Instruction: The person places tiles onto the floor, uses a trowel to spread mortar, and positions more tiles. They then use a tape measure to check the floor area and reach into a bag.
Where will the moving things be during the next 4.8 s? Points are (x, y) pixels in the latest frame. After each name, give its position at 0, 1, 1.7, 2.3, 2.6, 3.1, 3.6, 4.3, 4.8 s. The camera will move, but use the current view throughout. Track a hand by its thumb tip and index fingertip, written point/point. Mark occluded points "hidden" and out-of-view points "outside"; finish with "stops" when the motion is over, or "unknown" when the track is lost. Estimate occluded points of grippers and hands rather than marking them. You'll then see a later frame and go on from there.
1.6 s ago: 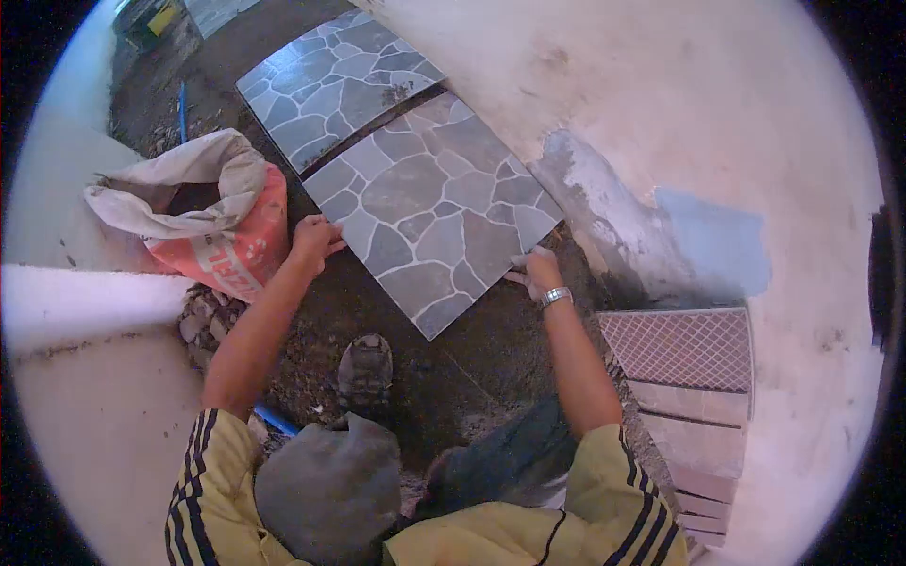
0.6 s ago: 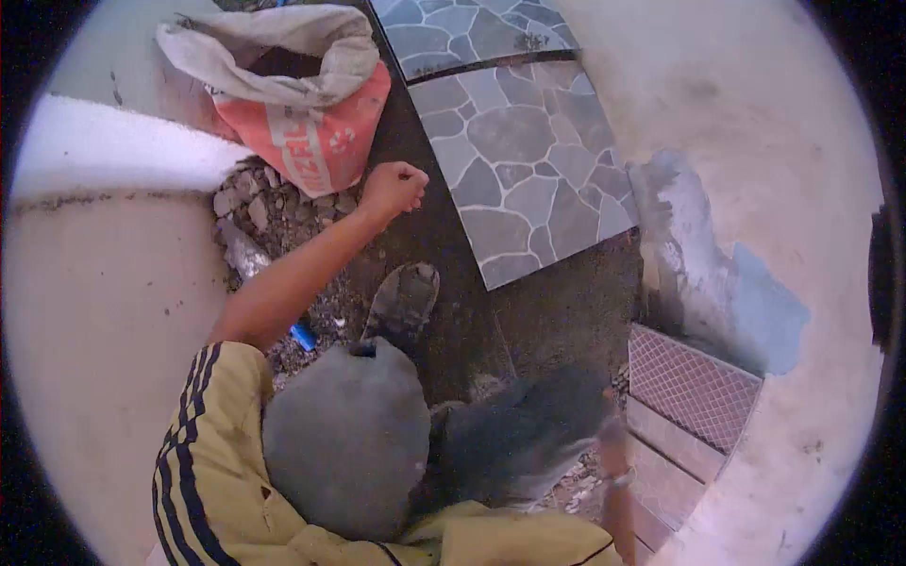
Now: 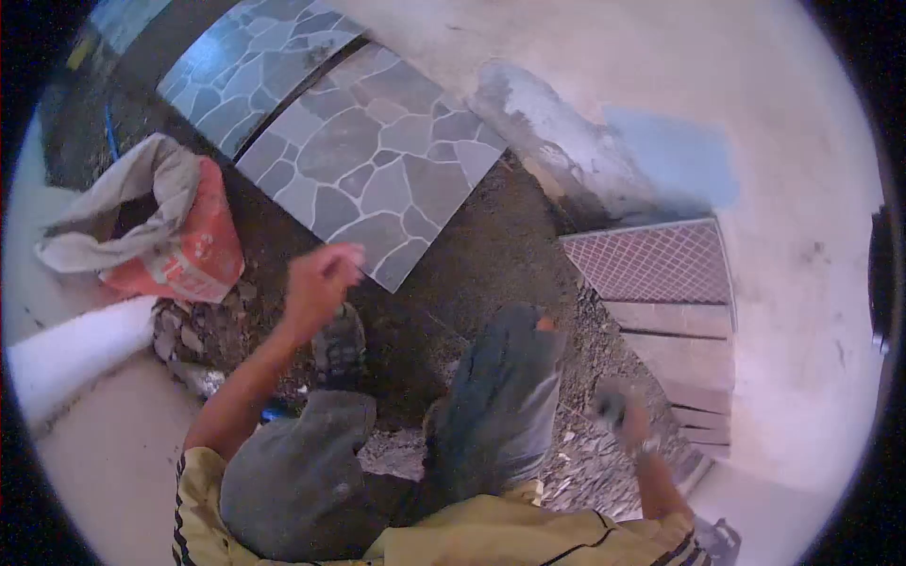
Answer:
tape measure with green blade: (612, 408) (305, 356) (337, 361) (335, 358) (338, 359) (342, 353) (307, 273) (289, 241) (249, 243)
left hand: (357, 269)/(359, 249) (303, 349)/(310, 353) (346, 351)/(352, 356) (352, 341)/(354, 350) (355, 342)/(357, 350) (357, 336)/(362, 344) (304, 246)/(317, 250) (285, 206)/(301, 209) (239, 206)/(256, 207)
right hand: (607, 380)/(594, 380) (524, 169)/(519, 170) (477, 176)/(477, 187) (472, 177)/(474, 184) (472, 177)/(474, 183) (467, 166)/(464, 177) (466, 184)/(464, 188) (457, 172)/(452, 171) (461, 171)/(457, 167)

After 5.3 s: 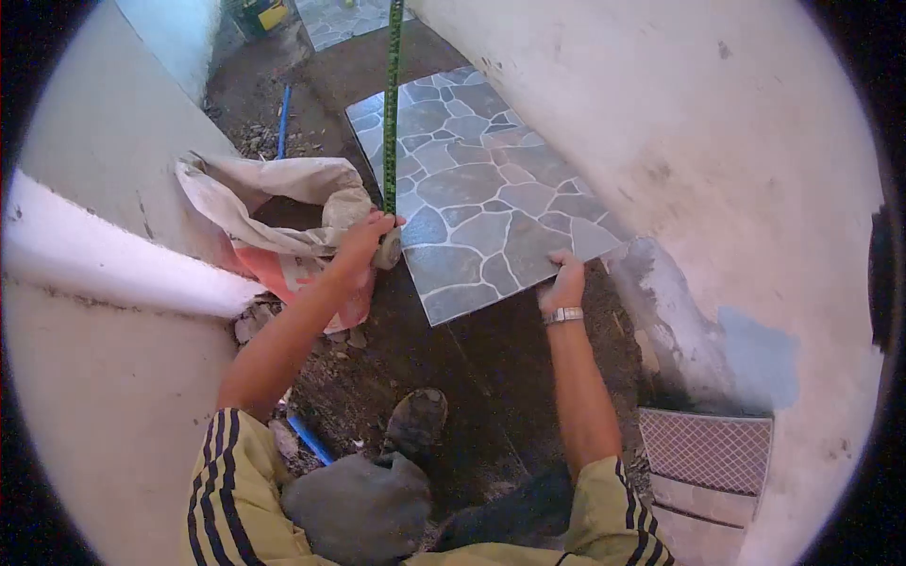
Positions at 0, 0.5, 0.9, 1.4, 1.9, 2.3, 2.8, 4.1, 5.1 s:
grey stone-pattern tile: (493, 219) (478, 194) (453, 158) (447, 145) stops
tape measure with green blade: (386, 249) (393, 250) (377, 310) (407, 362) (424, 429) (442, 447) (438, 428) (391, 392) (505, 375)
left hand: (390, 219)/(401, 223) (394, 225)/(402, 227) (382, 286)/(390, 292) (424, 351)/(417, 357) (431, 421)/(425, 424) (457, 436)/(451, 438) (456, 418)/(447, 419) (409, 388)/(403, 394) (298, 227)/(281, 208)
right hand: (552, 253)/(550, 249) (521, 229)/(512, 223) (493, 193)/(490, 191) (522, 303)/(513, 302) (569, 342)/(568, 352) (582, 346)/(580, 354) (579, 345)/(579, 350) (582, 317)/(579, 325) (518, 321)/(518, 326)

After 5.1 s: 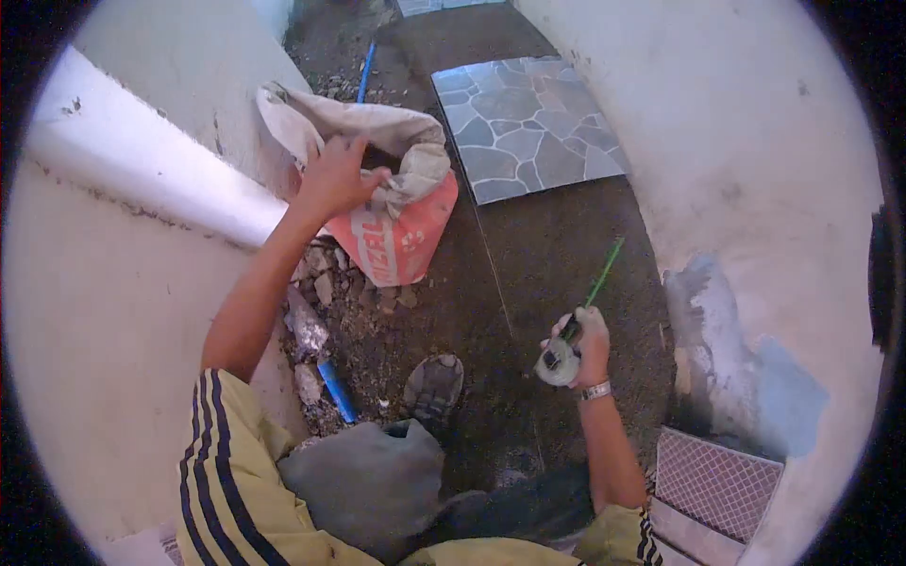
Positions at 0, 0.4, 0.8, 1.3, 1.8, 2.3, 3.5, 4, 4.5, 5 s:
tape measure with green blade: (558, 361) (561, 367) (532, 364) (528, 358) (404, 322) (457, 250) (483, 333) (537, 353) (526, 376) (459, 392)
red and white cement sack: (377, 181) (375, 190) (369, 187) (369, 187) (369, 187) (369, 187) (369, 187) (377, 194) (347, 261) (351, 310)
left hand: (381, 173)/(366, 152) (357, 209)/(341, 212) (492, 314)/(494, 282) (549, 335)/(550, 317) (419, 321)/(413, 326) (471, 246)/(468, 248) (499, 310)/(501, 305) (362, 227)/(346, 221) (310, 337)/(285, 345) (307, 294)/(279, 242)
right hand: (581, 311)/(579, 315) (580, 316)/(581, 324) (557, 318)/(560, 327) (560, 315)/(562, 324) (600, 295)/(593, 303) (583, 304)/(574, 305) (511, 296)/(494, 294) (557, 311)/(544, 319) (536, 333)/(522, 343) (454, 353)/(446, 348)

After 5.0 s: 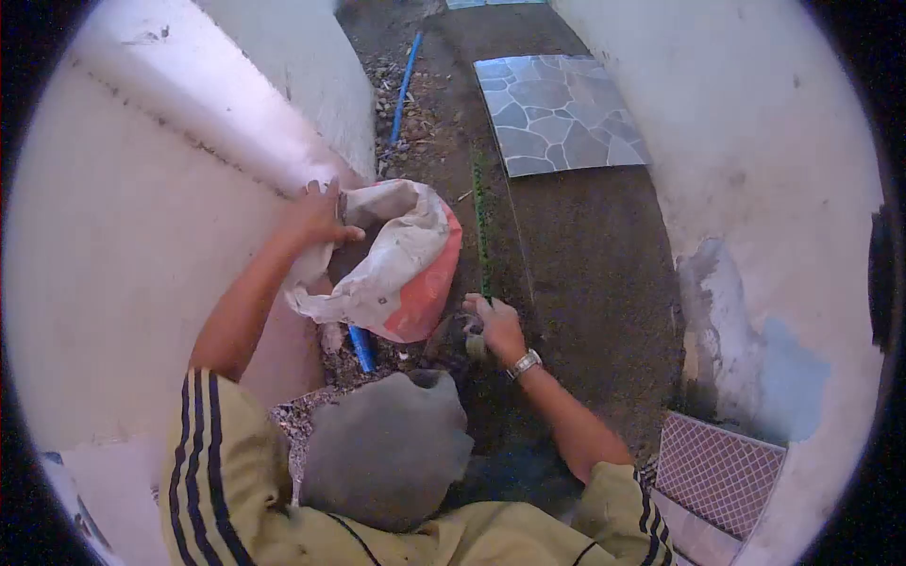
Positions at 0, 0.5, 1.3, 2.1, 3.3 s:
tape measure with green blade: (478, 341) (455, 319) (502, 243) (423, 208) (415, 203)
red and white cement sack: (385, 259) (378, 261) (346, 261) stops
left hand: (351, 229)/(331, 182) (336, 198)/(342, 187) (523, 207)/(523, 188) (445, 215)/(437, 217) (430, 204)/(422, 202)
right hand: (478, 302)/(470, 299) (450, 285)/(444, 293) (536, 215)/(512, 217) (579, 240)/(563, 245) (513, 336)/(514, 339)

